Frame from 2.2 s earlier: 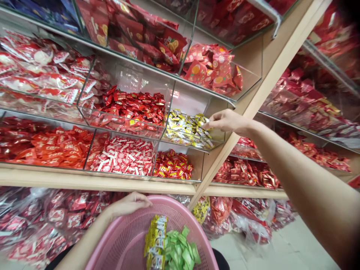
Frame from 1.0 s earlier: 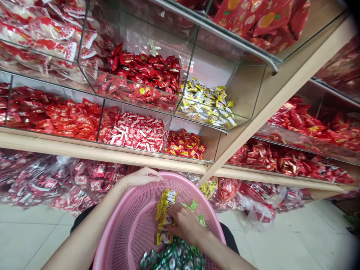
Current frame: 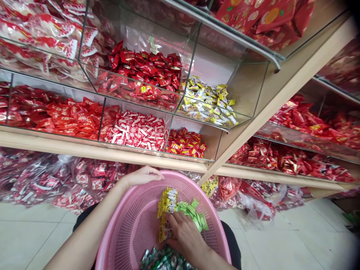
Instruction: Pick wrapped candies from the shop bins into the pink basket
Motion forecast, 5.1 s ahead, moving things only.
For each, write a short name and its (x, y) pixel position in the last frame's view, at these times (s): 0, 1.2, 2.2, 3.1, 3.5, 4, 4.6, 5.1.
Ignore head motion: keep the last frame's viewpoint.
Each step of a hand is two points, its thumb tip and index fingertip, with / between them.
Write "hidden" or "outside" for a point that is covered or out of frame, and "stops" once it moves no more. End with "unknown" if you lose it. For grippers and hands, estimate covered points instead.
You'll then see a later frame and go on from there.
pink plastic basket: (161, 232) (163, 205) (161, 219) (161, 213) (157, 224) (158, 230) (160, 233) (160, 233)
yellow and white wrapped candies: hidden hidden (227, 100) (246, 123) (186, 201) (184, 209) (175, 211) (170, 212)
right hand: (168, 245)/(165, 219) (220, 112)/(224, 103) (224, 108)/(228, 101) (249, 120)/(239, 119) (190, 199)/(189, 200) (182, 215)/(181, 207) (177, 217)/(172, 205) (171, 216)/(164, 206)

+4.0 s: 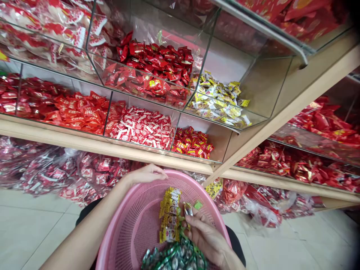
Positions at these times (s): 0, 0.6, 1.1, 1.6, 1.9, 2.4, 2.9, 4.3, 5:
pink plastic basket: (160, 231) (162, 234) (162, 234) (163, 236) (164, 237) (164, 237) (165, 217) (170, 200) (166, 220)
yellow and white wrapped candies: (188, 211) (179, 211) (173, 212) (174, 215) (169, 220) (169, 220) hidden hidden hidden
yellow and white wrapped candies: hidden hidden hidden hidden hidden hidden hidden (237, 91) (277, 58)
right hand: (186, 218)/(185, 209) (180, 218)/(175, 206) (174, 217)/(167, 206) (176, 222)/(171, 209) (172, 241)/(168, 213) (173, 240)/(168, 209) (243, 134)/(247, 115) (231, 105)/(240, 92) (258, 69)/(276, 41)

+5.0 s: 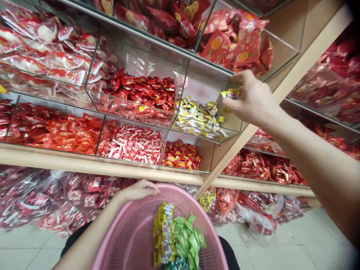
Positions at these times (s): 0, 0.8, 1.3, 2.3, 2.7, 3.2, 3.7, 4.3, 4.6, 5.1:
pink plastic basket: (160, 238) (156, 243) (156, 245) (157, 245) (158, 239) (160, 219) (162, 218) (163, 218) (164, 212) (165, 209)
yellow and white wrapped candies: (231, 94) (165, 208) (164, 207) (166, 207) (170, 203) stops
right hand: (223, 100)/(231, 81) (170, 228)/(157, 210) (174, 223)/(160, 206) (176, 204)/(167, 193) (185, 199)/(180, 193) (209, 114)/(211, 109) (196, 116)/(203, 112) (198, 118)/(203, 118) (196, 118)/(203, 117) (193, 117)/(205, 114)

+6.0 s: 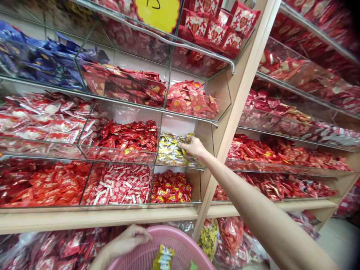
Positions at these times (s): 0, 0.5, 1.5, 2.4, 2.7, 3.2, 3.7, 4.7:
pink plastic basket: (160, 256) (160, 257) (159, 256) outside outside outside outside outside
yellow and white wrapped candies: hidden hidden (192, 149) (192, 150) (204, 169) (169, 268) (168, 267) (165, 257)
right hand: (178, 145)/(184, 142) (180, 153)/(181, 145) (189, 156)/(193, 151) (190, 155)/(193, 153) (201, 178)/(202, 172) outside/(164, 268) outside/(164, 266) (164, 267)/(162, 247)

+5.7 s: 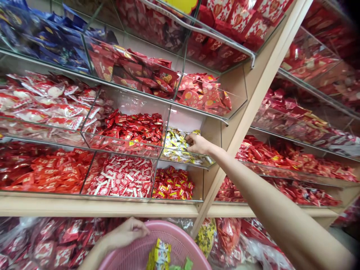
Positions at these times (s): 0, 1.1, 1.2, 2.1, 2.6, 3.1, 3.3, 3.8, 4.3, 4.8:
yellow and white wrapped candies: hidden hidden hidden (196, 139) (198, 142) (193, 146) (194, 147) (196, 145) stops
right hand: (188, 150)/(185, 142) (189, 148)/(188, 142) (189, 148)/(189, 143) (194, 141)/(193, 140) (196, 147)/(193, 140) (193, 161)/(188, 149) (193, 160)/(192, 154) (195, 158)/(192, 149) (195, 160)/(196, 156) (193, 161)/(197, 157)

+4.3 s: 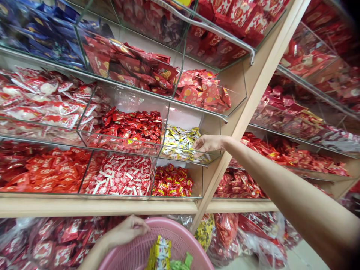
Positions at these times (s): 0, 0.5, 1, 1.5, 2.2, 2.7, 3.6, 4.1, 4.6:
pink plastic basket: (156, 254) (156, 255) (156, 254) outside outside outside outside outside outside
yellow and white wrapped candies: (196, 145) (196, 144) (197, 144) (214, 136) outside outside outside outside hidden
right hand: (194, 158)/(195, 154) (193, 159)/(196, 154) (193, 159)/(195, 154) (213, 136)/(212, 139) outside outside outside outside outside/(169, 249)

